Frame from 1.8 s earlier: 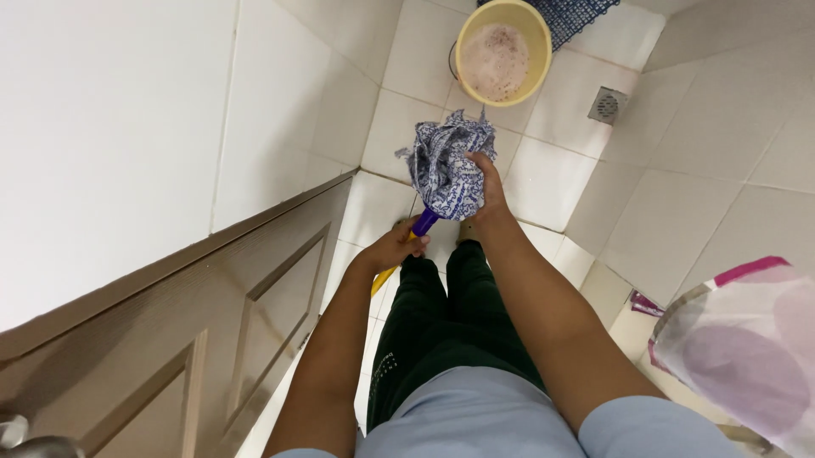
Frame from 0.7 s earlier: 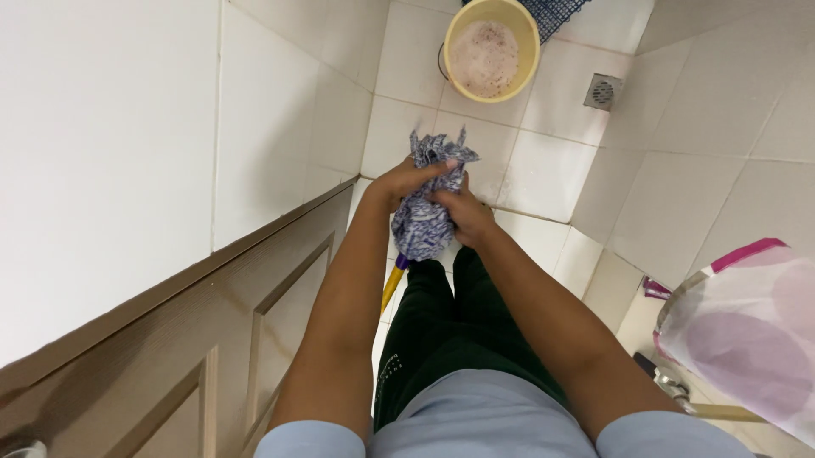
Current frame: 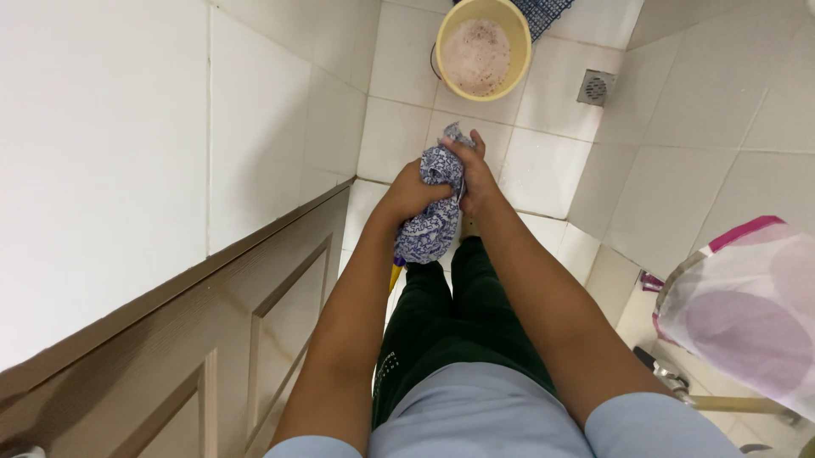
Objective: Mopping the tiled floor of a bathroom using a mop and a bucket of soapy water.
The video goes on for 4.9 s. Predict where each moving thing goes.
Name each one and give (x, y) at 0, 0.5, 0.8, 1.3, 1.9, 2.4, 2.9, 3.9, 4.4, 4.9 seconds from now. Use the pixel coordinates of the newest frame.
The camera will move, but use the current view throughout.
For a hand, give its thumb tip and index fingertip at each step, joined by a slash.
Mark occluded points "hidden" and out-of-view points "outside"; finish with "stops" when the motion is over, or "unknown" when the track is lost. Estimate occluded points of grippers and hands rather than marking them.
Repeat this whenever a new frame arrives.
mop with yellow handle and blue-white strip head: (430, 219) (434, 216) (438, 213) (438, 211) (431, 193) (450, 180) (442, 185) (440, 207) (444, 204) (451, 219)
left hand: (448, 189)/(446, 169) (463, 182)/(424, 115) (461, 157)/(444, 135) (446, 144)/(435, 147) (447, 132)/(435, 138) (480, 140)/(445, 132) (460, 136)/(435, 129) (471, 171)/(458, 132) (474, 170)/(473, 142) (473, 171)/(458, 149)
right hand: (448, 140)/(468, 132) (452, 131)/(451, 127) (454, 123)/(450, 132) (450, 127)/(449, 139) (411, 213)/(468, 143) (423, 187)/(481, 157) (431, 196)/(467, 140) (458, 116)/(460, 128) (449, 114)/(458, 126) (439, 140)/(455, 143)

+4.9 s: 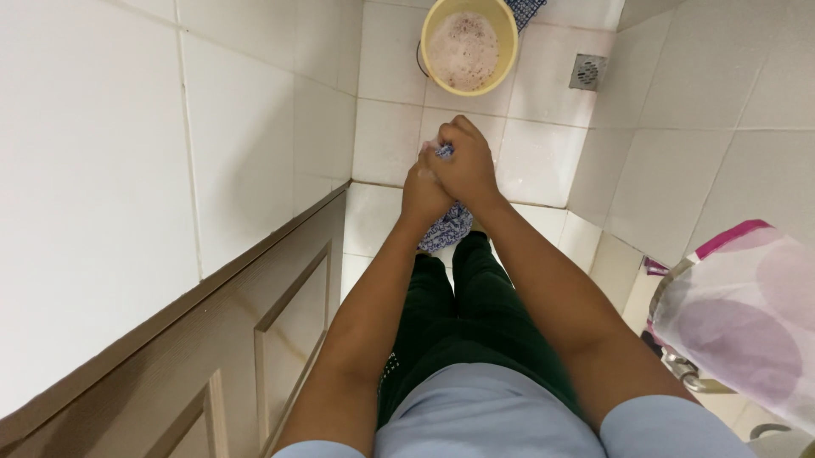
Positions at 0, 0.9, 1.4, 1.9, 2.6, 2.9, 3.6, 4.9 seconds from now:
mop with yellow handle and blue-white strip head: (446, 225) (441, 190) (452, 184) (436, 170) (438, 163) (440, 158) (444, 189) (434, 194)
left hand: (465, 174)/(449, 151) (452, 154)/(428, 132) (459, 149)/(434, 136) (456, 211)/(400, 148) (443, 206)/(420, 188) (437, 193)/(416, 174) (459, 227)/(432, 164) (430, 155)/(396, 144)
right hand: (426, 147)/(443, 149) (409, 223)/(429, 180) (420, 191)/(434, 166) (436, 180)/(435, 172) (420, 186)/(430, 165) (422, 178)/(428, 160) (476, 116)/(456, 115) (479, 135)/(451, 135)

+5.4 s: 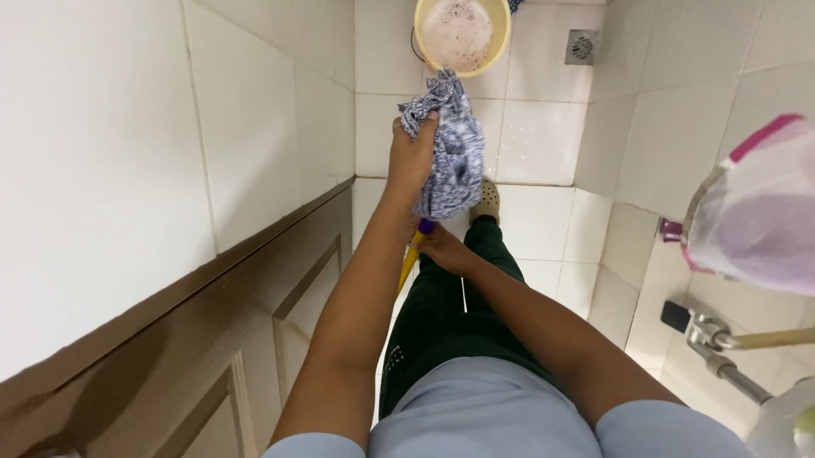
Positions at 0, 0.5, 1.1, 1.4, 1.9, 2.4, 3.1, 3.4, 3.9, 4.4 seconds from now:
mop with yellow handle and blue-white strip head: (446, 178) (469, 205) (461, 287) (448, 325) (397, 386) (392, 427) outside outside outside outside
left hand: (433, 115)/(414, 115) (452, 255)/(419, 215) (444, 345)/(429, 329) (440, 376)/(431, 376) (402, 427)/(391, 414) outside/(388, 453) outside outside outside unknown
right hand: (415, 247)/(412, 225) (457, 203)/(460, 203) (502, 194)/(501, 201) (480, 232)/(481, 226) (409, 372)/(405, 355) (424, 391)/(420, 377) outside outside (388, 457)/(379, 450) outside

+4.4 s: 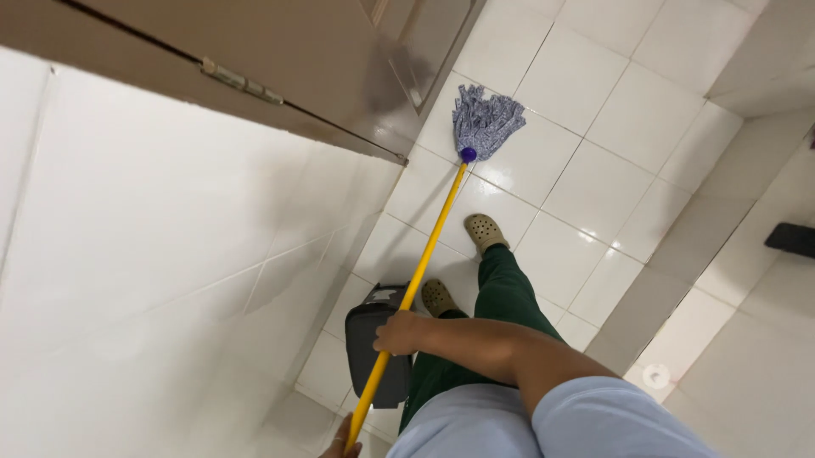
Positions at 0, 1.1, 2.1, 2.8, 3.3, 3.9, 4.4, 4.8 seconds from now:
mop with yellow handle and blue-white strip head: (424, 261) (517, 207) (478, 218) (477, 208) (574, 274) (455, 322) (436, 288) (450, 242)
right hand: (395, 351)/(385, 349) (481, 252)/(470, 244) (436, 282)/(429, 279) (460, 277)/(452, 268) (557, 293)/(551, 287) (456, 374)/(446, 373) (438, 323)/(428, 322) (458, 262)/(445, 251)

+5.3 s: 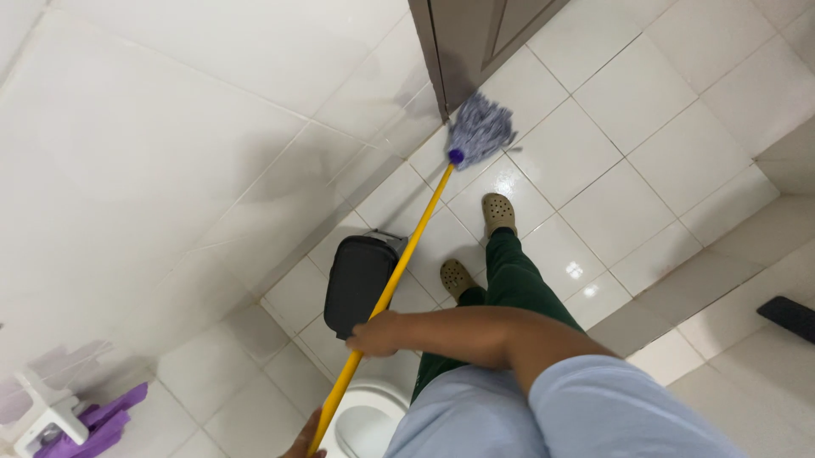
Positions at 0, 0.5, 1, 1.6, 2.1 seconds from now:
mop with yellow handle and blue-white strip head: (399, 271) (434, 204) (551, 92) (592, 67) (666, 129)
left hand: (325, 437)/(320, 396) (370, 325)/(365, 294) (469, 209)/(478, 170) (512, 204)/(513, 163) (565, 184)/(576, 148)
right hand: (366, 352)/(358, 343) (400, 266)/(396, 261) (513, 155)/(506, 144) (531, 143)/(551, 124) (638, 243)/(639, 254)

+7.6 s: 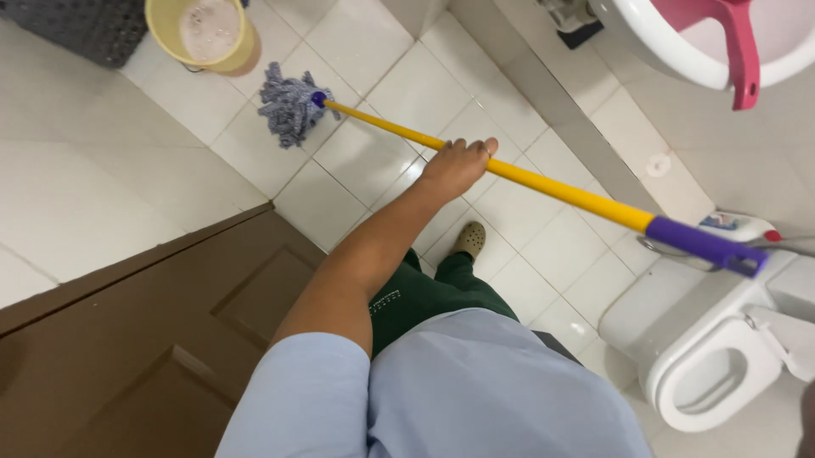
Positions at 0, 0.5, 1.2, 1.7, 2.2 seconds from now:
mop with yellow handle and blue-white strip head: (503, 169) (516, 159) (471, 166) (405, 177) (494, 175)
left hand: (476, 166)/(482, 159) (486, 153)/(492, 144) (476, 169)/(484, 157) (422, 182)/(423, 171) (517, 208)/(528, 200)

